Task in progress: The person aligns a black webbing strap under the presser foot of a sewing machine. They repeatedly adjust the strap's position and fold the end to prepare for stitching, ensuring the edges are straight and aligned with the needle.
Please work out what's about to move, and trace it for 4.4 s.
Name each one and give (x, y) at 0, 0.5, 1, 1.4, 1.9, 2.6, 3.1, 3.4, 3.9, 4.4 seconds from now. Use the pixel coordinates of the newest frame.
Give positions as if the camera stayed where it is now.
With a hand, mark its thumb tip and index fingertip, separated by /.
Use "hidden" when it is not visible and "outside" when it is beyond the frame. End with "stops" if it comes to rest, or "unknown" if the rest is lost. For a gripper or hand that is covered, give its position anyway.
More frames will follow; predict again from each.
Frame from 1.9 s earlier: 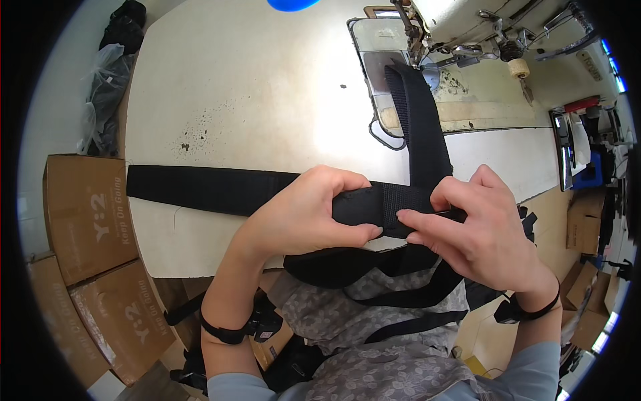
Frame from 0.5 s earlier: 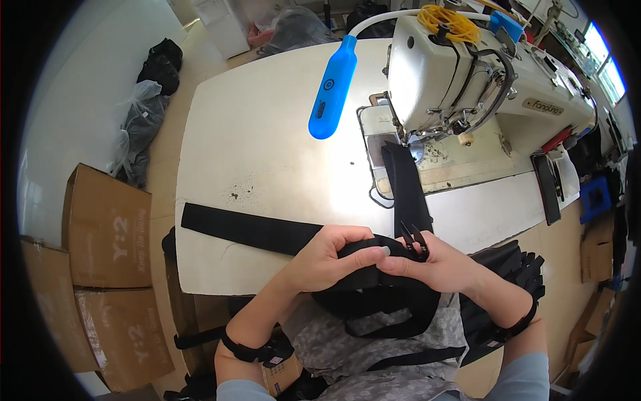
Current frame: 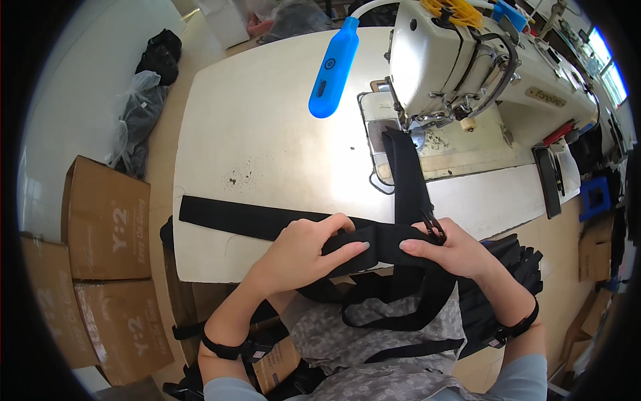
black webbing strap: (379, 244) (365, 234) (369, 235) (369, 237) (369, 237) (367, 240) (367, 241) (368, 241) (363, 238) (360, 252)
black thread snips: (433, 227) (428, 225) (413, 238) (414, 238) (410, 240) (407, 219) (408, 222) (411, 223) (411, 229) (419, 233)
left hand: (356, 246)/(344, 237) (358, 231)/(354, 236) (363, 234)/(360, 240) (364, 235)/(359, 243) (362, 237)/(361, 242) (359, 238)/(358, 246) (360, 239)/(361, 244) (362, 239)/(362, 244) (359, 249)/(359, 241) (339, 257)/(338, 254)
right hand: (400, 244)/(417, 255) (405, 237)/(414, 200) (389, 258)/(387, 238) (389, 263)/(388, 243) (391, 263)/(389, 245) (393, 233)/(394, 214) (392, 236)/(391, 219) (392, 233)/(394, 223) (378, 254)/(383, 246) (394, 255)/(412, 262)

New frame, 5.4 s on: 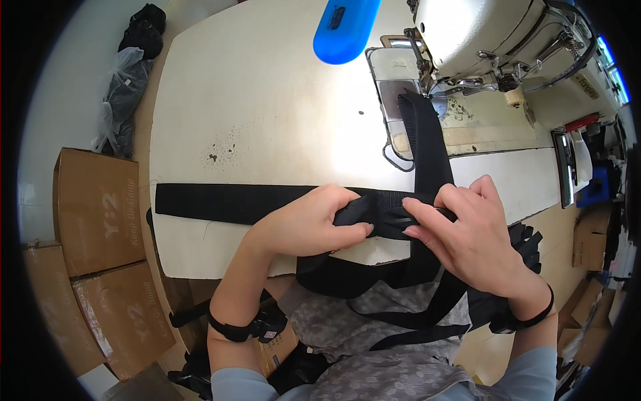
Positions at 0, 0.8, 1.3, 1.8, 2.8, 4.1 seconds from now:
black webbing strap: (379, 214) (379, 217) (378, 218) (379, 219) (385, 216) (392, 238)
black thread snips: (433, 213) (428, 227) (429, 232) (432, 196) (451, 185) (471, 219)
left hand: (367, 232)/(354, 237) (367, 239)/(360, 239) (368, 240)/(354, 240) (373, 233)/(354, 242) (387, 238)/(379, 234) (367, 258)/(361, 247)
right hand: (413, 234)/(411, 205) (427, 241)/(405, 224) (414, 248)/(402, 231) (413, 212)/(406, 188) (427, 224)/(428, 154) (443, 224)/(450, 236)

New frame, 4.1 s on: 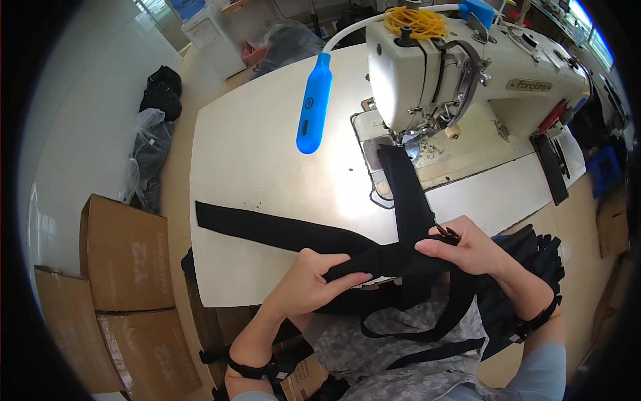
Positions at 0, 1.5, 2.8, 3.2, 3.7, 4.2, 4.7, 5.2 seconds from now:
black webbing strap: (381, 260) (381, 235) stops
black thread snips: (445, 235) (418, 243) (416, 214) (416, 213) (414, 212) (413, 216) (412, 220) (410, 211)
left hand: (363, 277)/(359, 270) (369, 247)/(365, 237) (368, 246)/(365, 235) (368, 247)/(366, 236) (368, 248)/(364, 237) (369, 247)/(365, 237) (370, 243)/(366, 236) (369, 239)/(365, 232)
right hand: (418, 242)/(432, 253) (410, 256)/(394, 240) (407, 230)/(398, 214) (406, 229)/(399, 212) (406, 229)/(397, 210) (406, 229)/(397, 211) (408, 229)/(410, 224) (410, 224)/(409, 221)

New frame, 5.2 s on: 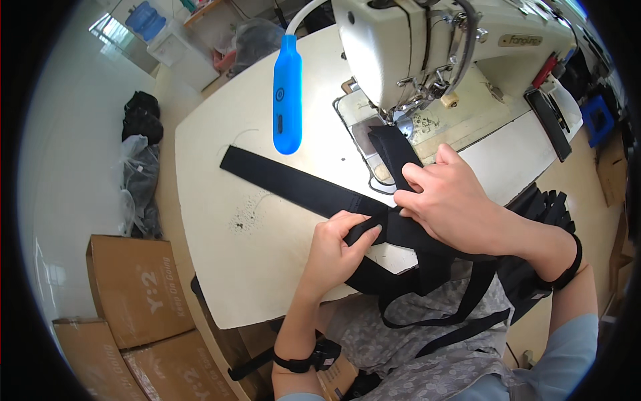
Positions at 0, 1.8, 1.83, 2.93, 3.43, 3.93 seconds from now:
black webbing strap: (389, 225) (384, 221) (384, 220) (380, 211) (382, 214) (393, 228)
black thread snips: (413, 195) (435, 217) (433, 219) (415, 214) (411, 212) (441, 201)
left hand: (374, 232)/(369, 224) (373, 244)/(365, 235) (373, 241)/(366, 233) (364, 232)/(368, 212) (364, 232)/(368, 214) (394, 249)/(382, 236)
right hand: (415, 209)/(414, 206) (413, 222)/(428, 218) (412, 220)/(426, 211) (419, 226)/(400, 213) (410, 232)/(407, 200) (409, 232)/(431, 237)

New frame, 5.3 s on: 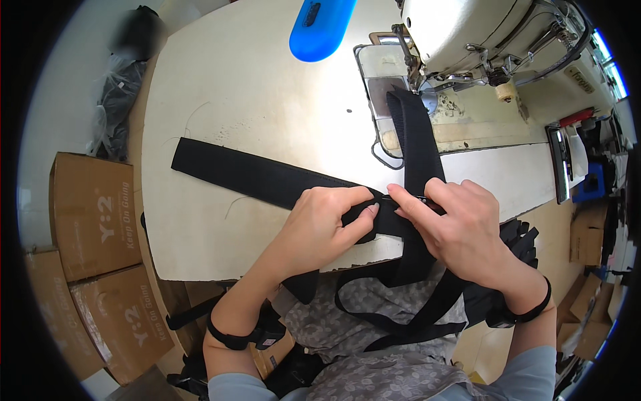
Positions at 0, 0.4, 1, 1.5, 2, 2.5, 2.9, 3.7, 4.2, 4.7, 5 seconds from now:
black webbing strap: (383, 215) (383, 216) (381, 217) (371, 217) (368, 218) (371, 212) (343, 178) (309, 165) (302, 160) stops
black thread snips: (425, 202) (426, 203) (419, 207) (419, 234) (408, 237) (414, 231) (455, 217) (374, 215) (388, 210) (350, 184) (412, 134)
left hand: (372, 210)/(367, 207) (372, 210)/(370, 204) (368, 211)/(362, 205) (355, 212)/(351, 206) (353, 214)/(350, 209) (353, 210)/(351, 203) (335, 163)/(333, 172) (299, 149)/(296, 152) (293, 143)/(289, 145) stops
right hand: (425, 216)/(400, 189) (421, 218)/(402, 191) (421, 222)/(409, 201) (412, 248)/(404, 233) (392, 253)/(390, 238) (402, 244)/(404, 235) (429, 230)/(430, 202) (381, 216)/(370, 203) (382, 215)/(382, 208) (341, 196)/(344, 181) (383, 154)/(389, 152)

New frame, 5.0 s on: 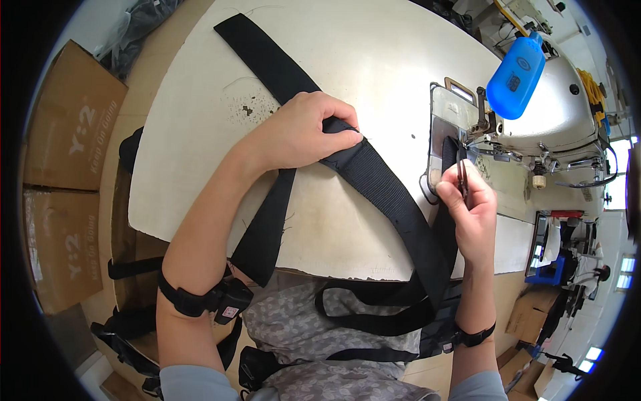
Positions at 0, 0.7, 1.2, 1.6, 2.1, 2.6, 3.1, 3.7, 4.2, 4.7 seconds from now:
black webbing strap: (355, 159) (356, 157) (353, 156) (355, 159) (349, 157) (377, 168) (422, 221) (407, 227) (383, 249) (392, 246)
black thread snips: (463, 180) (412, 215) (473, 176) (464, 172) (448, 267) (478, 272) (474, 238) (438, 222) (405, 218) (423, 241)
left hand: (356, 139)/(346, 137) (357, 138)/(348, 136) (354, 139)/(344, 139) (354, 147)/(344, 142) (341, 144)/(331, 135) (337, 147)/(324, 144) (409, 216)/(397, 210) (403, 214)/(393, 212) (377, 245)/(360, 241) (392, 240)/(373, 233)
right hand: (433, 187)/(437, 186) (404, 221)/(409, 210) (457, 163)/(458, 166) (448, 171)/(443, 161) (426, 283)/(446, 260) (466, 281)/(473, 272) (464, 239)/(463, 220) (429, 219)/(428, 218) (393, 216)/(414, 221) (408, 241)/(424, 203)

